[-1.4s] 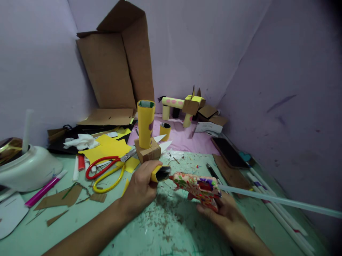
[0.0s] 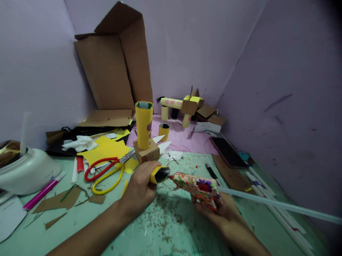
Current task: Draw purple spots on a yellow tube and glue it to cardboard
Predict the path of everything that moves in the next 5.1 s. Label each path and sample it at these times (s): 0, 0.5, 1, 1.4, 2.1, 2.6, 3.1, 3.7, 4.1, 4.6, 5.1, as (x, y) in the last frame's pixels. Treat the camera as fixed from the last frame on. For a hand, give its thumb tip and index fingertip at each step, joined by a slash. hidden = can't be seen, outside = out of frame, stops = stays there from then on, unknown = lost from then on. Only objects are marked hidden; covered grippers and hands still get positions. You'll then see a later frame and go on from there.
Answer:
floral patterned hot glue gun: (198, 188) (199, 187) (200, 186) (198, 189) (195, 195) (203, 186) (200, 185) (201, 187) (199, 187) (198, 188) (197, 190)
left hand: (154, 177)/(163, 167) (154, 178)/(163, 168) (155, 179)/(164, 169) (156, 177)/(163, 168) (155, 177)/(165, 168) (157, 180)/(166, 171) stops
right hand: (193, 203)/(191, 202) (195, 200)/(193, 202) (194, 199)/(192, 197) (193, 202)/(189, 202) (190, 210)/(190, 211) (195, 203)/(190, 201) (194, 197)/(188, 191) (195, 200)/(191, 202) (194, 201)/(190, 204) (194, 202)/(192, 207) (192, 205)/(194, 211)

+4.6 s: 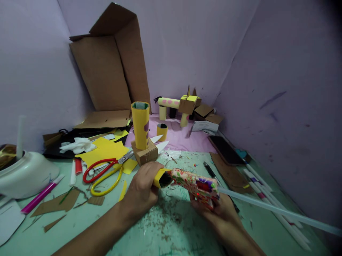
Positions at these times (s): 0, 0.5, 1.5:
floral patterned hot glue gun: (197, 186) (195, 188) (193, 196)
right hand: (192, 201)/(191, 206) (190, 203)/(193, 209) (189, 210)/(185, 204)

